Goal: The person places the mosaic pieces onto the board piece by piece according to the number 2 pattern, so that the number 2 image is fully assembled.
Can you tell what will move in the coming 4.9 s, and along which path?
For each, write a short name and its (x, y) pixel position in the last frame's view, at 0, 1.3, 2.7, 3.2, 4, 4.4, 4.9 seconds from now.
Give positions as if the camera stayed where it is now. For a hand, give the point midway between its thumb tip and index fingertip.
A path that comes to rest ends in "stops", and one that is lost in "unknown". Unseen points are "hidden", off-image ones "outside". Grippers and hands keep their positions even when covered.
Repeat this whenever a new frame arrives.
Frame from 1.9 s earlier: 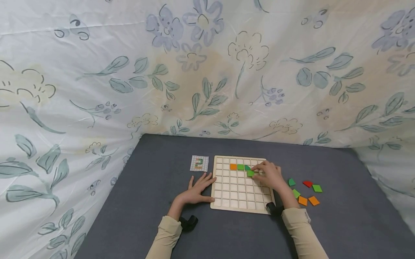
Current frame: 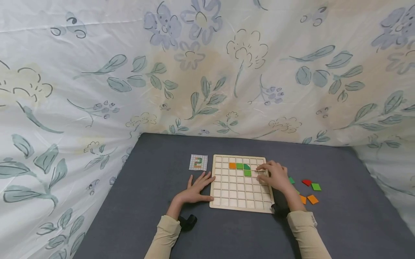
dark green quarter-circle tile: (292, 181) (292, 181) (292, 180) (291, 179) (287, 178) (281, 177) (273, 176)
right hand: (259, 174) (281, 177) (296, 181) (296, 182) (291, 179) (284, 177) (276, 176)

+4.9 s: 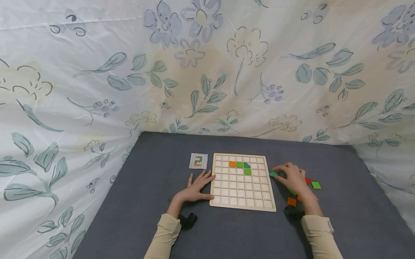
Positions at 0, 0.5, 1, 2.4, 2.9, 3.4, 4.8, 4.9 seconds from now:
dark green quarter-circle tile: (273, 174) (267, 174) (260, 174) (248, 179) stops
right hand: (276, 175) (270, 175) (262, 175) (250, 179) (251, 179) (260, 178) (292, 181) (295, 182)

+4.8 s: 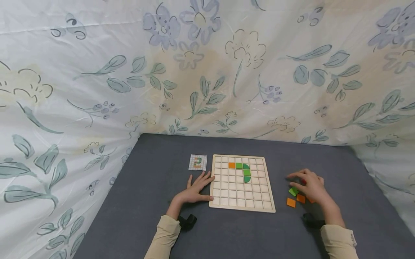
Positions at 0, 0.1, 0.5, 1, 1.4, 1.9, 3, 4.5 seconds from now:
light green square tile: (315, 185) (315, 185) (315, 185) (315, 185) (315, 185) (315, 186) (308, 181) (275, 176)
right hand: (291, 181) (294, 182) (301, 183) (311, 186) (317, 187) (321, 188) (314, 184) (280, 179)

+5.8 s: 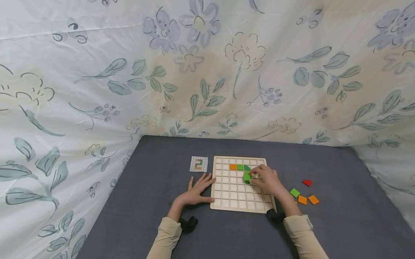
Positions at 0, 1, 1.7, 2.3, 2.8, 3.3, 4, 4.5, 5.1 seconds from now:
right hand: (251, 179) (244, 182) (250, 180) (262, 180) (272, 180) (283, 181) (298, 184) (309, 184) (315, 185)

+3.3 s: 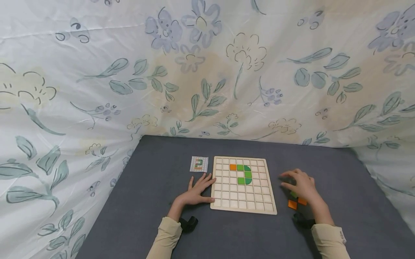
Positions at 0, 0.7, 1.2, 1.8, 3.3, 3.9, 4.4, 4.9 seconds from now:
red quarter-circle tile: (308, 183) (308, 183) (307, 183) (307, 183) (285, 180) (273, 177) (266, 176) (257, 176)
right hand: (283, 181) (298, 184) (309, 185) (315, 186) (289, 181) (278, 178) (270, 177) (261, 177)

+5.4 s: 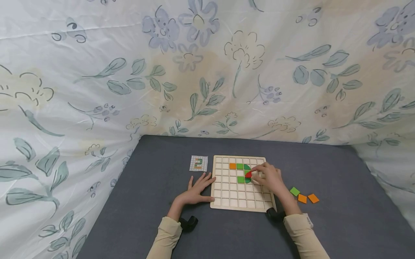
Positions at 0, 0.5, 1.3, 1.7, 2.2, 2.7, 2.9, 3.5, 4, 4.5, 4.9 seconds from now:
red quarter-circle tile: (248, 175) (242, 176) (234, 179) stops
right hand: (253, 175) (245, 177) (237, 179) (237, 180) (237, 180) (243, 179) (245, 178) (257, 178) (268, 180) (276, 183) (282, 186)

